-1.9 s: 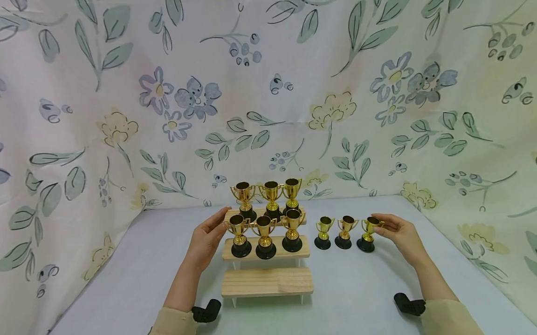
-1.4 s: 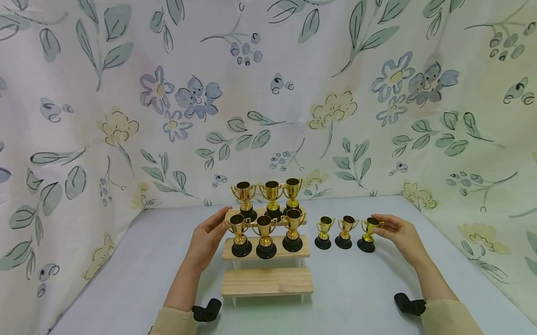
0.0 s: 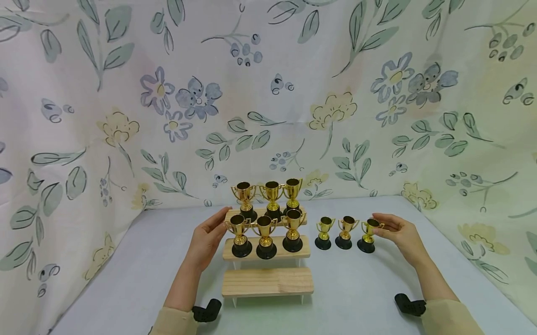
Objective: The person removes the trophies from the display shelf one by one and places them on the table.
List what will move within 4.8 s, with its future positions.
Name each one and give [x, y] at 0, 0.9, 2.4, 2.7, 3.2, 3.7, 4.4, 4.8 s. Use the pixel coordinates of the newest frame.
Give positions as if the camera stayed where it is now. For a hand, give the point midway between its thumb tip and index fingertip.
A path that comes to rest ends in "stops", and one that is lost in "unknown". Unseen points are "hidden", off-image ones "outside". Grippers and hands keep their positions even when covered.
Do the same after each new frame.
small gold trophy with black base: [293, 231] [293, 231] [293, 231] [293, 231] [292, 231] [293, 230] [297, 231] [307, 233]
right hand: [373, 223] [360, 198] [297, 217] [295, 217] [293, 218] [293, 218] [298, 218] [309, 221]

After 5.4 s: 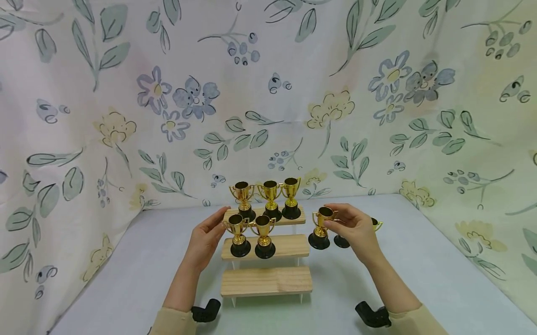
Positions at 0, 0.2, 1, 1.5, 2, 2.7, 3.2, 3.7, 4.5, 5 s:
small gold trophy with black base: [322, 228] [326, 226] [332, 229] [331, 235] [328, 239] [328, 243] stops
right hand: [325, 216] [330, 216] [336, 219] [334, 223] [330, 229] [329, 233] [329, 235] stops

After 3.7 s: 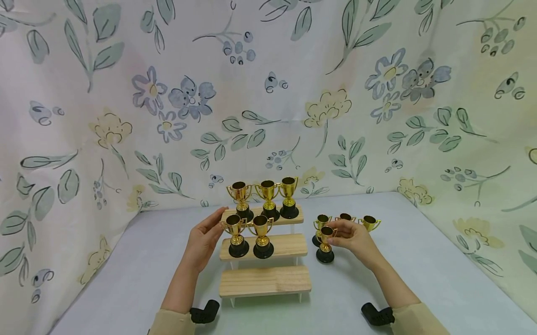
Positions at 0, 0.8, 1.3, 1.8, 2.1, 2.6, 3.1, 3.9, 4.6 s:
right hand: [327, 235] [328, 237] [328, 237] [327, 236] [327, 234] [327, 226] [326, 215] [297, 214] [262, 222]

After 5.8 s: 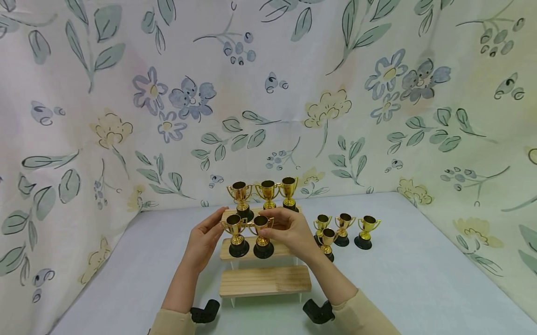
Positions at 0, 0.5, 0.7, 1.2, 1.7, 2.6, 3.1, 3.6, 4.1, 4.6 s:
small gold trophy with black base: [262, 236] [264, 234] [268, 234] [279, 232] [292, 229] [317, 224] [337, 220] [353, 220] [355, 225] [352, 234]
right hand: [259, 225] [262, 222] [265, 221] [277, 218] [292, 216] [318, 211] [341, 208] [358, 207] [359, 212] [356, 222]

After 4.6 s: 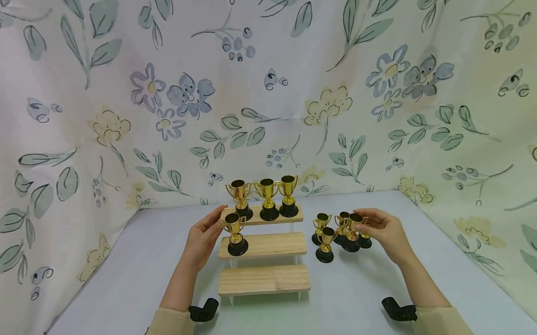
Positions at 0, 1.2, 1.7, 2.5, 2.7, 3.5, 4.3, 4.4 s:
small gold trophy with black base: [352, 233] [348, 243] stops
right hand: [356, 221] [349, 232] [350, 233] [351, 234] [351, 234] [351, 233] [357, 217] [355, 216]

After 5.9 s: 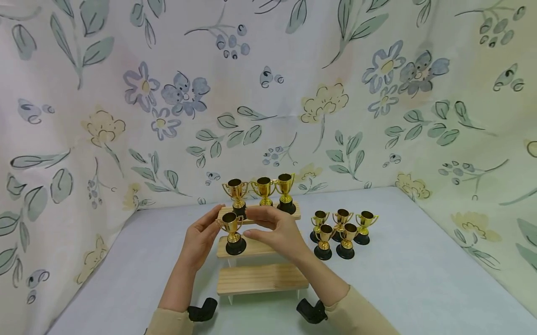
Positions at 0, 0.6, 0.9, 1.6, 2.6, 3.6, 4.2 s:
small gold trophy with black base: [232, 234] [233, 233] [233, 233] [233, 234] [250, 232] [295, 227] [322, 220]
right hand: [245, 222] [231, 220] [229, 220] [228, 221] [247, 220] [296, 214] [326, 207]

